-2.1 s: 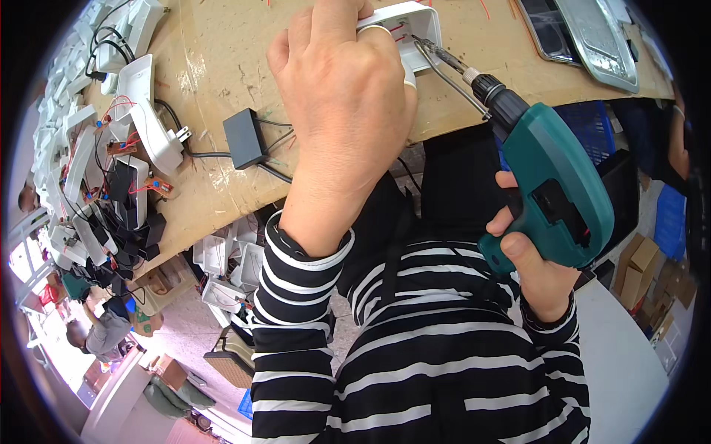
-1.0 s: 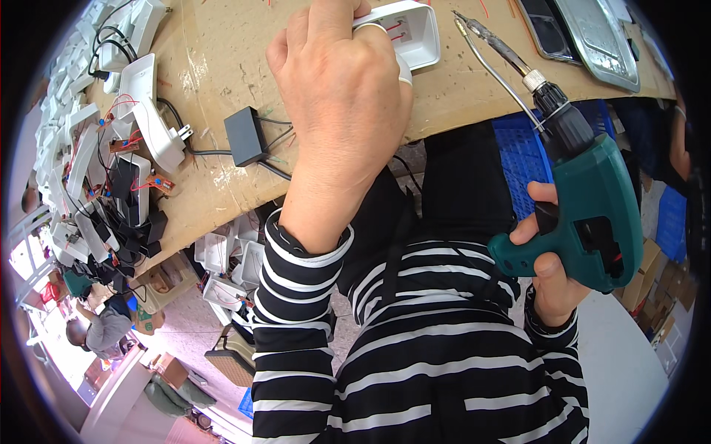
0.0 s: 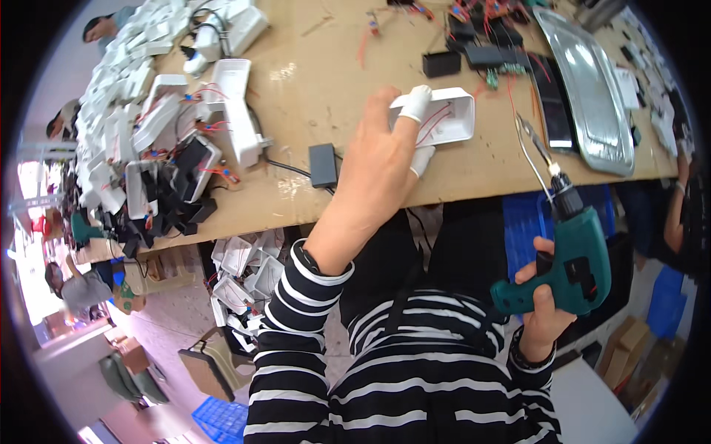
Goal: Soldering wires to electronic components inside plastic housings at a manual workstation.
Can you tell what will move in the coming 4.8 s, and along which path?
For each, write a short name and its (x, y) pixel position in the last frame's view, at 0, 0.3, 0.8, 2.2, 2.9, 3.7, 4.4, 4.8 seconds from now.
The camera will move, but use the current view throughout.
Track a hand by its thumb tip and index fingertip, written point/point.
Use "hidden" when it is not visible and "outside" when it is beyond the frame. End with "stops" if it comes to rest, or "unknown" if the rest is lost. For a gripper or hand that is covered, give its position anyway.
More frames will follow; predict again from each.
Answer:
green soldering gun: (575, 258) (575, 255) (594, 227) (610, 169) (609, 175) (608, 160) (626, 226) (623, 238)
white plastic housing: (433, 117) (163, 182) (214, 306) hidden hidden hidden hidden hidden
black module with circuit board and wires: (322, 165) (255, 240) hidden hidden hidden hidden hidden hidden
white plastic housing: hidden hidden hidden hidden hidden outside outside (395, 91)
white plastic housing: hidden hidden hidden outside (322, 44) (347, 62) stops
white housing with plug prongs: hidden hidden hidden hidden (287, 1) (274, 70) stops
white plastic housing: hidden hidden hidden hidden outside (348, 13) stops
white plastic housing: hidden hidden hidden hidden outside outside (316, 1) (316, 1)
left hand: (417, 148)/(407, 90) (191, 230)/(174, 161) (225, 314)/(204, 310) outside (276, 12)/(285, 9) outside (285, 4)/(274, 2) (392, 148)/(434, 128)
right hand: (542, 286)/(567, 232) (545, 284)/(568, 229) (579, 261)/(575, 203) (611, 192)/(586, 172) (604, 205)/(584, 165) (599, 188)/(585, 153) (608, 263)/(603, 202) (603, 286)/(599, 219)

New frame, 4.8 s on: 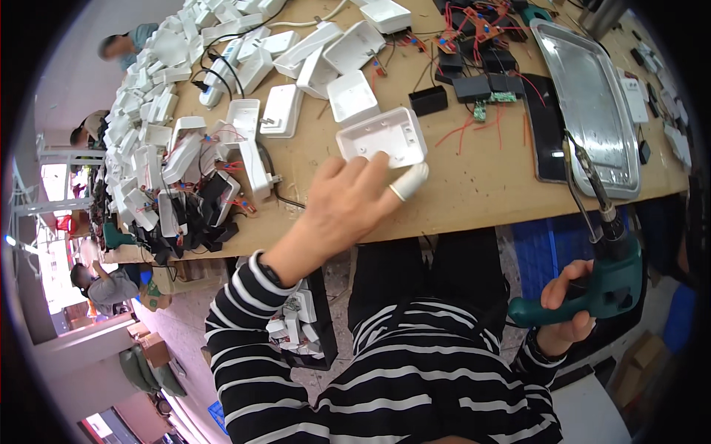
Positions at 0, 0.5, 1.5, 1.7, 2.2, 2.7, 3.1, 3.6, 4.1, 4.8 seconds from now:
green soldering gun: (609, 277) (607, 292) (600, 252) (553, 215) (505, 184) (510, 199) (513, 209) stops
white plastic housing: (381, 139) (404, 169) (418, 161) stops
black module with circuit board and wires: hidden hidden (349, 78) (278, 171) (314, 209) (322, 211) stops
left hand: (381, 190)/(419, 171) (399, 228)/(428, 210) (240, 35)/(244, 14) (225, 110)/(233, 96) (407, 203)/(412, 192) (419, 211)/(421, 202) (422, 222)/(424, 211) (423, 226)/(423, 218) (426, 232)/(426, 223) (427, 226)/(429, 219)
right hand: (580, 325)/(586, 256) (573, 339)/(584, 268) (584, 293)/(575, 228) (547, 256)/(527, 199) (504, 204)/(481, 169) (467, 226)/(492, 179) (461, 227)/(491, 184) (453, 231)/(482, 192) (462, 232)/(491, 193) (465, 233)/(494, 195)

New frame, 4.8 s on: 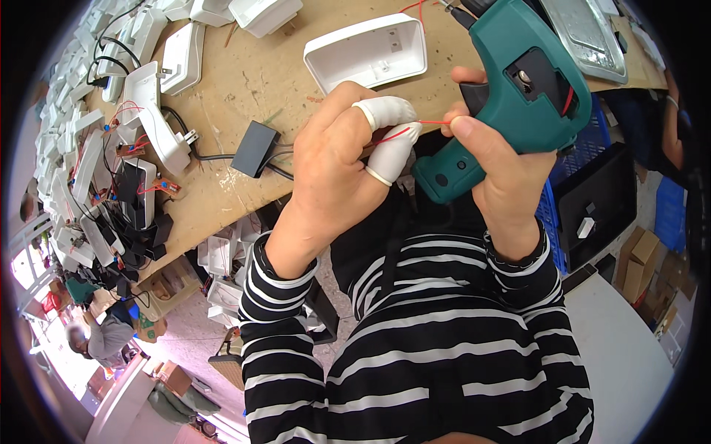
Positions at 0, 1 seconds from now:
green soldering gun: (524, 83) (539, 77)
left hand: (402, 125)/(403, 113) (368, 84)/(370, 69)
right hand: (460, 123)/(486, 65) (508, 115)/(492, 52)

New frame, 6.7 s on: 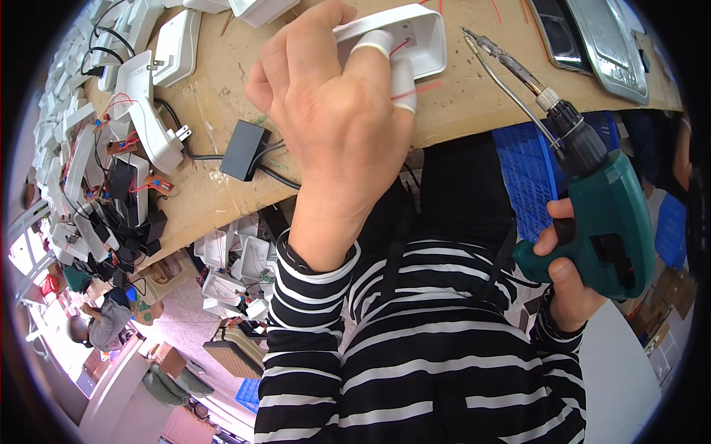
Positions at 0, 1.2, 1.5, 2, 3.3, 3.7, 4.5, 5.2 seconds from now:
green soldering gun: (600, 222) (593, 222) (582, 216) (570, 198) (564, 180) (565, 182) (571, 190) (568, 179)
left hand: (391, 74)/(385, 47) (391, 84)/(394, 69) (394, 56)/(389, 42) (393, 53)/(388, 42) unknown
right hand: (560, 261)/(580, 190) (549, 266)/(569, 192) (537, 265)/(557, 192) (516, 250)/(539, 181) (513, 230)/(531, 172) (515, 229)/(533, 177) (516, 239)/(540, 172) (511, 236)/(532, 181)

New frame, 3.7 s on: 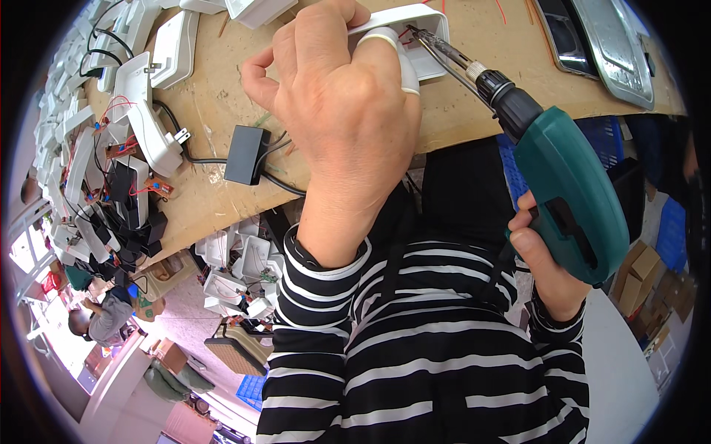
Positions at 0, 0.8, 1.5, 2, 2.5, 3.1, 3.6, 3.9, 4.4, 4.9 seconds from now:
green soldering gun: (567, 191) (572, 199) (569, 189) (571, 200) (600, 228) (619, 218) (649, 189) (640, 192) (633, 216) (635, 190)
white plastic housing: (396, 43) hidden hidden hidden hidden (393, 46) (156, 244) (176, 277) hidden hidden
black module with circuit board and wires: (247, 154) hidden hidden hidden hidden (249, 150) (221, 305) hidden hidden hidden
white plastic housing: (260, 10) (260, 10) (260, 10) (260, 10) (260, 10) (260, 10) (260, 10) (260, 10) (260, 10) outside
right hand: (514, 237)/(534, 185) (515, 247)/(541, 181) (509, 244)/(532, 190) (513, 251)/(537, 184) (544, 268)/(570, 199) (581, 260)/(602, 182) (622, 223)/(615, 157) (610, 231)/(604, 157) (601, 257)/(605, 171) (607, 240)/(605, 152)

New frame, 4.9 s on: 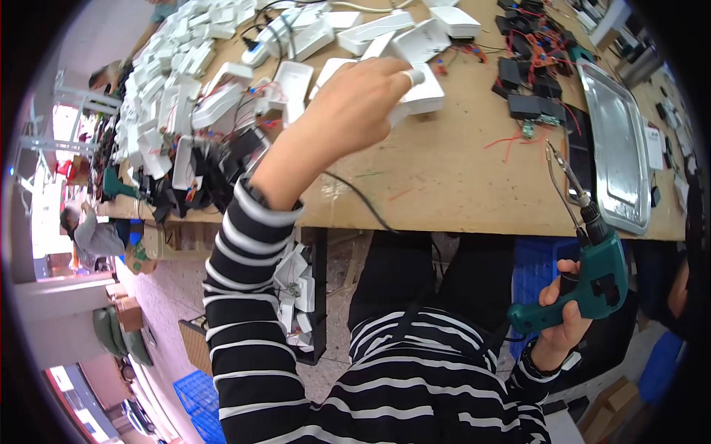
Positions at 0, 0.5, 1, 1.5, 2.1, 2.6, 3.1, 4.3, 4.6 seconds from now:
green soldering gun: (598, 277) (600, 280) (601, 284) (605, 275) (592, 248) (540, 182) (523, 170) (542, 280) (539, 277)
white plastic housing: (420, 91) (434, 150) (444, 156) (444, 156) (444, 156) (444, 156) (444, 156) (454, 155) (455, 156)
white plastic housing: (420, 41) (420, 41) (420, 41) (435, 43) (412, 85) (412, 85) (412, 85) hidden hidden
left hand: (394, 97)/(400, 83) (474, 185)/(467, 165) (416, 75)/(421, 73) (427, 34)/(436, 30) (306, 42)/(302, 28) (432, 181)/(440, 169) (437, 192)/(448, 177) (450, 162)/(450, 154) (447, 166)/(449, 154)
right hand: (572, 306)/(582, 255) (574, 305)/(588, 261) (575, 309)/(588, 265) (581, 300)/(594, 257) (577, 281)/(570, 231) (533, 202)/(517, 169) (517, 184)/(500, 164) (506, 306)/(525, 265) (501, 302)/(524, 259)

